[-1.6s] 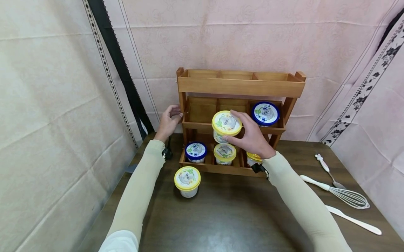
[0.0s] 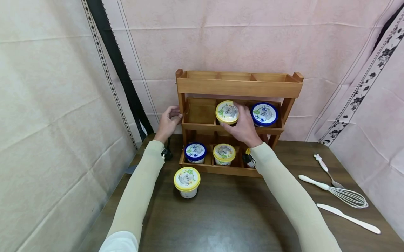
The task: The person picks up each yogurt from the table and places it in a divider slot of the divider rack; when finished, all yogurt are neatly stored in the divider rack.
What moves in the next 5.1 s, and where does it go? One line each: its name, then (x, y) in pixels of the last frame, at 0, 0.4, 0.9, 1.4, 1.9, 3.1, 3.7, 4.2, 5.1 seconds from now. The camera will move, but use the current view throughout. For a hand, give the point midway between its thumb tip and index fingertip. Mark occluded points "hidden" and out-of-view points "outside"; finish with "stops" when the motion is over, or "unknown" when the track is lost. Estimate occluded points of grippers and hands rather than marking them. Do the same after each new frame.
yogurt cup with yellow-rimmed lid: (187, 183) (187, 183) (187, 183) (187, 183) (187, 183) (187, 182) (187, 182) (189, 175) (195, 150)
right hand: (226, 114) (229, 113) (229, 118) (213, 133) (204, 146) (188, 178) (187, 179) (188, 172) (193, 147)

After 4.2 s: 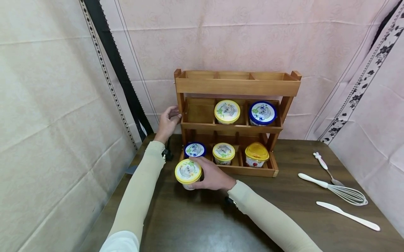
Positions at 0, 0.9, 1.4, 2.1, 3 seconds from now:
yogurt cup with yellow-rimmed lid: (188, 174) (194, 150) (197, 132) (195, 113) (193, 112)
right hand: (188, 172) (192, 147) (195, 129) (194, 110) (193, 110)

